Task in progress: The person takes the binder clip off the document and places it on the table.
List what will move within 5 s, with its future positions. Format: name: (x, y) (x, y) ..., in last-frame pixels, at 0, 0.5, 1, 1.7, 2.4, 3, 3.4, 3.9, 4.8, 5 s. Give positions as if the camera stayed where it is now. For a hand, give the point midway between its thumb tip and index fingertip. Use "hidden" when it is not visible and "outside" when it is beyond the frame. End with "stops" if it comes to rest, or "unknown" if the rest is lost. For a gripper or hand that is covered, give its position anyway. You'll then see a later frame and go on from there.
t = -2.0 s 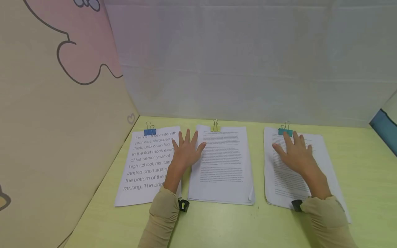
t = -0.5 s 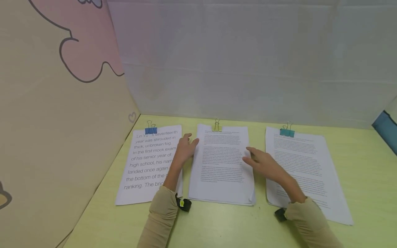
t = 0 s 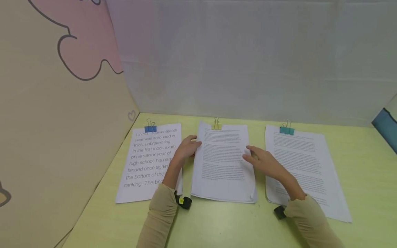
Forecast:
yellow binder clip: (216, 126) (220, 118) (219, 106) (226, 104) (232, 109) (235, 114) (237, 115) (249, 112) (250, 123) (251, 131)
small-print paper stack: (223, 162) (221, 157) (219, 149) (221, 148) (221, 152) (219, 155) (221, 155) (221, 155) (217, 150) (217, 150)
left hand: (198, 139) (200, 137) (196, 129) (198, 128) (202, 131) (202, 131) (204, 132) (202, 132) (195, 131) (195, 131)
right hand: (243, 151) (244, 152) (253, 135) (247, 107) (238, 104) (238, 111) (241, 112) (253, 108) (252, 116) (251, 124)

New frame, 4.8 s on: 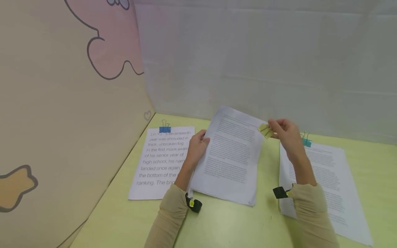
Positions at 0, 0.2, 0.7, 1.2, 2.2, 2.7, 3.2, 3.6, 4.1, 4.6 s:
yellow binder clip: (266, 130) (266, 139) (271, 151) (283, 152) (281, 159) (280, 161) (279, 163) stops
small-print paper stack: (230, 155) (230, 156) (230, 154) (230, 155) (232, 157) (232, 157) (232, 158) (232, 159) (233, 163) (233, 165)
left hand: (209, 134) (209, 135) (208, 136) (208, 137) (210, 139) (210, 139) (210, 140) (211, 140) (212, 144) (200, 135)
right hand: (269, 123) (268, 131) (273, 141) (285, 141) (280, 152) (278, 154) (276, 156) (276, 156) (275, 157) (280, 154)

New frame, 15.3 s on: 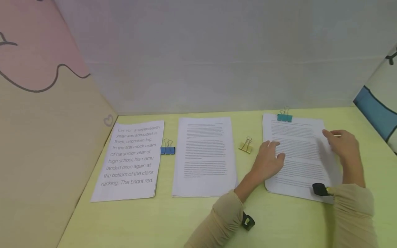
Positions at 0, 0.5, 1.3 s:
small-print paper stack with teal clip: (298, 156) (305, 158) (283, 138)
left hand: (279, 148) (273, 143) (250, 131)

